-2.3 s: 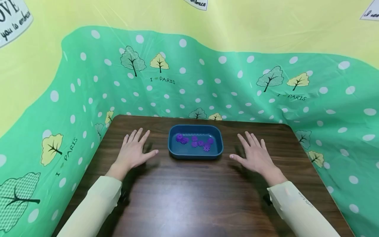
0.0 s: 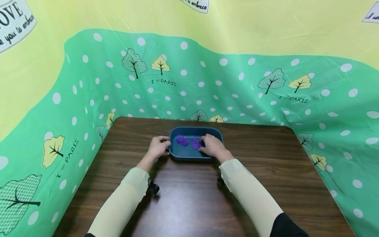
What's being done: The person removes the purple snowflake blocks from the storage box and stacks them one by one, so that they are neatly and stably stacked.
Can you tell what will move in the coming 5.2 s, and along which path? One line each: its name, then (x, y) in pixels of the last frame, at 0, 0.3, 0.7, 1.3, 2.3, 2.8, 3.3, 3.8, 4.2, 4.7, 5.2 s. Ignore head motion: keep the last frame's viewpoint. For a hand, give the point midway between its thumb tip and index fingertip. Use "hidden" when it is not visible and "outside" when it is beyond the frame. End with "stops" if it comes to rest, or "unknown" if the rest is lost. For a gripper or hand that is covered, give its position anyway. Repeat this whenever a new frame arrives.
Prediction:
purple snowflake block: (201, 144) (200, 144) (200, 144) (200, 146) (212, 149) (227, 148) (234, 153) (239, 155) stops
left hand: (175, 141) (175, 141) (175, 142) (175, 143) (174, 148) stops
right hand: (205, 146) (205, 147) (204, 148) (203, 149) (215, 149) (231, 149) (239, 154) (245, 156) stops

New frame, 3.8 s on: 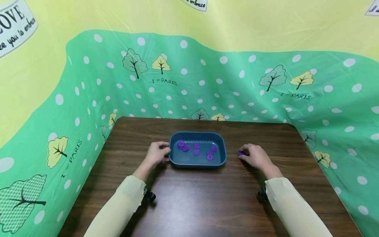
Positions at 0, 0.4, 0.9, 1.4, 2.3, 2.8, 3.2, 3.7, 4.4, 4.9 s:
right hand: (246, 154) (247, 155) (247, 155) (246, 154) (228, 140) (213, 144) (205, 148) (201, 151) stops

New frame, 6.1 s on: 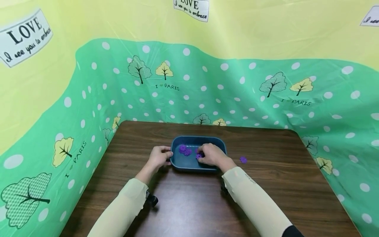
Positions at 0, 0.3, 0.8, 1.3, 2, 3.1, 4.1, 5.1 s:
purple snowflake block: (199, 156) (200, 155) (206, 152) (217, 150) (232, 151) (244, 159) stops
right hand: (203, 157) (205, 156) (210, 154) (221, 151) (238, 152) (250, 159) (250, 160) (251, 155)

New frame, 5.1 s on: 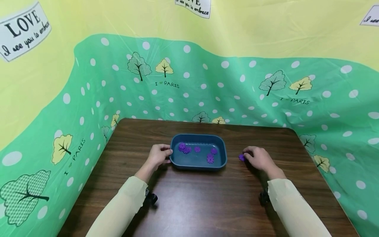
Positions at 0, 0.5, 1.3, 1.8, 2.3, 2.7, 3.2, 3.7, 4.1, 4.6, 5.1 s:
right hand: (250, 153) (248, 149) (231, 143) (219, 149) (213, 154) (212, 159) stops

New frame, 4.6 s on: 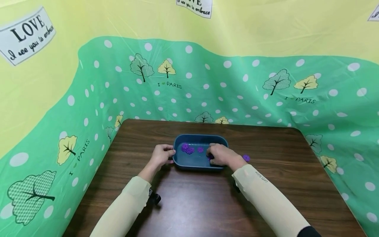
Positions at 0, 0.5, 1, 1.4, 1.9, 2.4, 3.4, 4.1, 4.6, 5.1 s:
purple snowflake block: (211, 157) (210, 156) (211, 157) (215, 154) (221, 149) (232, 149) (246, 157) stops
right hand: (214, 160) (213, 161) (214, 159) (217, 155) (226, 151) (237, 151) (253, 157) stops

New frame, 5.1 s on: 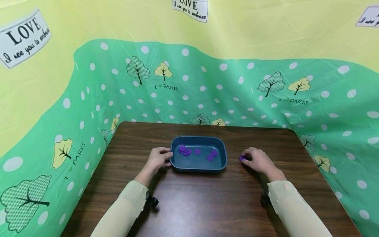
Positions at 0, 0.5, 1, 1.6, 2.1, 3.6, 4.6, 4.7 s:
right hand: (249, 159) (245, 153) (235, 148) (224, 149) (217, 151) (215, 158) (214, 161) (214, 161)

